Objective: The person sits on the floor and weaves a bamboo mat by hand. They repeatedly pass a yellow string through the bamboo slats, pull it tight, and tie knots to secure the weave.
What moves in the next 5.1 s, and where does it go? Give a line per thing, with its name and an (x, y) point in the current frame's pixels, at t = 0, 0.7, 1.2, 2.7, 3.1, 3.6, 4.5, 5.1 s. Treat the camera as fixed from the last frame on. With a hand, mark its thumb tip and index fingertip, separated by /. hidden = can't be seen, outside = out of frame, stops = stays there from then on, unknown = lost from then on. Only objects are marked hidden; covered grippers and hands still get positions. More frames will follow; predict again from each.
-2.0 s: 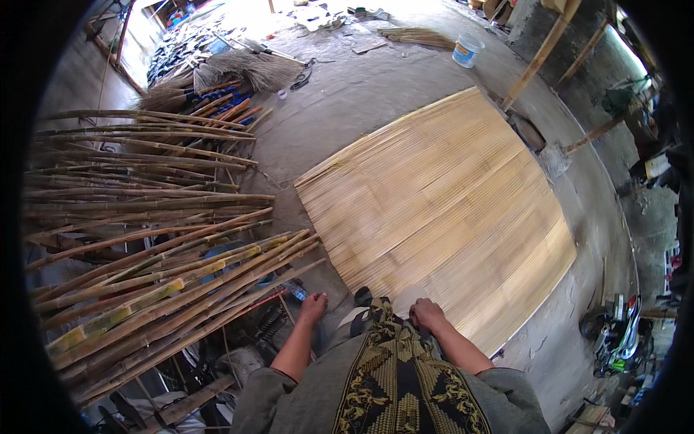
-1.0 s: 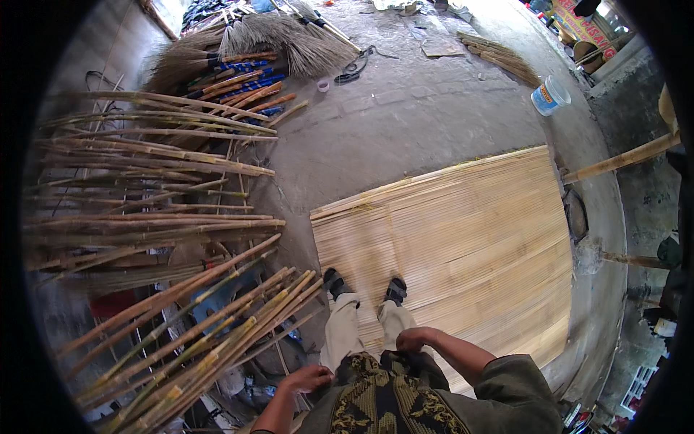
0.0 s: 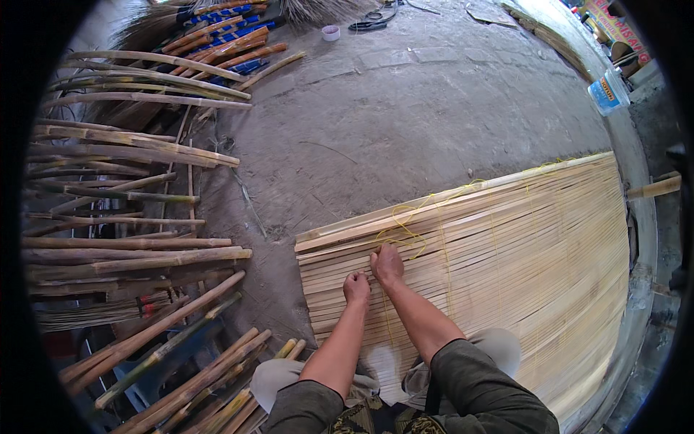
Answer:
yellow string: (397, 230) (397, 232) (396, 231) (375, 246) (368, 245) (359, 247) (362, 249) (366, 242)
left hand: (362, 268)/(366, 274) (371, 266)/(370, 264) (373, 265)/(372, 263) (351, 217)/(352, 212) (323, 227)/(323, 226) (367, 267)/(367, 265) (379, 264)/(373, 269) (378, 260)/(374, 267)
right hand: (372, 253)/(380, 252) (372, 251)/(377, 244) (373, 252)/(376, 253) (372, 262)/(380, 259) (375, 262)/(380, 257) (371, 247)/(369, 246) (372, 240)/(373, 250) (397, 255)/(398, 262)

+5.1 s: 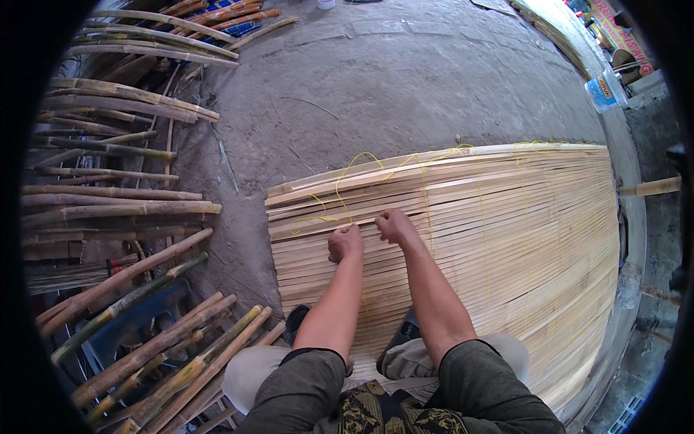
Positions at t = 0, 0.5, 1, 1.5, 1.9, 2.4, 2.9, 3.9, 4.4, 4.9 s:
yellow string: (343, 202) (344, 203) (347, 208) (341, 206) (343, 210) (346, 219) (348, 216) (357, 220) (351, 216) (358, 215)
left hand: (355, 225)/(352, 232) (353, 225)/(347, 229) (331, 178)/(331, 180) (290, 159)/(287, 147) (318, 205)/(320, 206) (355, 237)/(350, 241) (354, 233)/(352, 236) (346, 183)/(347, 187) (305, 161)/(309, 160) (349, 241)/(349, 246)
right hand: (376, 219)/(376, 228) (362, 236)/(364, 231) (352, 238)/(359, 234) (353, 235)/(359, 229) (350, 233)/(357, 230) (355, 195)/(356, 205) (387, 167)/(377, 174) (369, 239)/(369, 234) (355, 244)/(361, 242) (356, 227)/(358, 225)

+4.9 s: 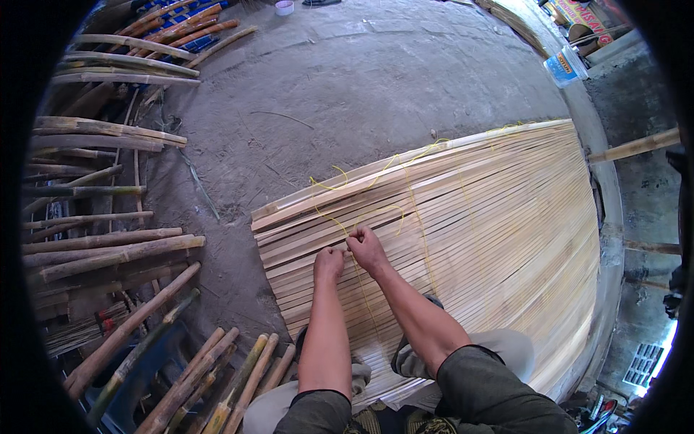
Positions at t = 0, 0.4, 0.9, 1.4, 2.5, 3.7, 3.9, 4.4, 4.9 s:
yellow string: (345, 225) (341, 231) (351, 226) (334, 234) (351, 223) (342, 255) (336, 247) (335, 245) (353, 252)
left hand: (339, 251)/(339, 257) (356, 262)/(348, 261) (342, 257)/(338, 260) (337, 264)/(331, 268) (348, 249)/(337, 249) (286, 240)/(290, 239) (328, 267)/(331, 269) (346, 274)/(342, 269) (351, 261)/(341, 263)
right hand: (346, 237)/(347, 235) (383, 174)/(381, 160) (388, 211)/(390, 204) (351, 256)/(348, 255) (376, 255)/(373, 247) (346, 255)/(353, 251) (348, 257)/(353, 251) (340, 247)/(345, 257) (371, 238)/(360, 260)

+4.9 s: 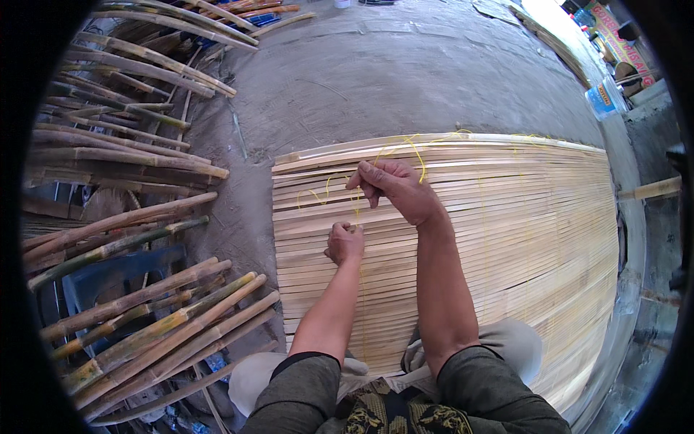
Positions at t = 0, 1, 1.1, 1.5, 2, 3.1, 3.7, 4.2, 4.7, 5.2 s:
yellow string: (357, 204) (360, 214) (356, 215) (367, 209) (358, 212) (370, 216) (355, 227) stops
left hand: (359, 227)/(348, 228) (261, 125)/(262, 117) (252, 136)/(252, 127) (340, 220)/(341, 227) (339, 241)/(345, 239) (358, 239)/(351, 241) (298, 134)/(301, 132) (305, 177)/(310, 178) (346, 251)/(349, 255) (339, 253)/(343, 253)
right hand: (365, 163)/(353, 186) (356, 235)/(362, 232) (354, 234)/(360, 231) (353, 235)/(363, 232) (348, 232)/(354, 232) (384, 217)/(385, 217) (365, 244)/(368, 239) (355, 245)/(360, 242) (351, 246)/(359, 244) (349, 250)/(357, 249)

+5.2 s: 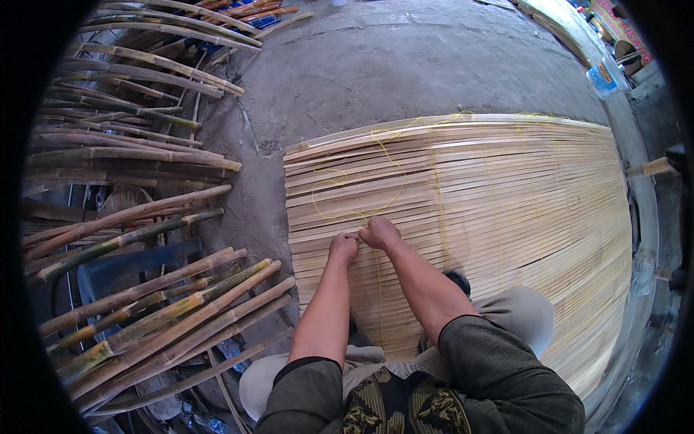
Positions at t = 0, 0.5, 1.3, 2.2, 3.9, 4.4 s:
left hand: (353, 240)/(357, 240) (368, 238)/(365, 237) (370, 234)/(363, 234) (368, 232)/(361, 233) stops
right hand: (362, 234)/(370, 233) (344, 179)/(342, 193) (387, 218)/(388, 227) (384, 224)/(386, 224) (371, 242)/(376, 236) (372, 242)/(381, 236)

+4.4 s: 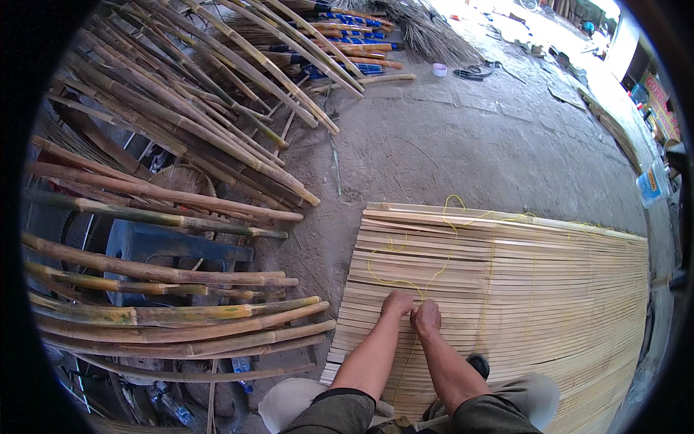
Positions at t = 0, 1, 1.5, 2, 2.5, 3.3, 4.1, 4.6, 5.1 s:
left hand: (411, 298)/(405, 300) (413, 294)/(407, 298) (403, 291)/(404, 300) (401, 291)/(401, 298) (391, 292)/(390, 296) (408, 315)/(401, 316) (417, 315)/(410, 315) (413, 310)/(410, 313) (348, 232)/(355, 227)
right hand: (415, 311)/(424, 308) (426, 307)/(432, 306) (423, 312)/(428, 313) (421, 313)/(427, 317) (410, 295)/(409, 303) (543, 237)/(530, 231) (460, 328)/(467, 302) (451, 334)/(464, 307) (448, 336)/(463, 307)

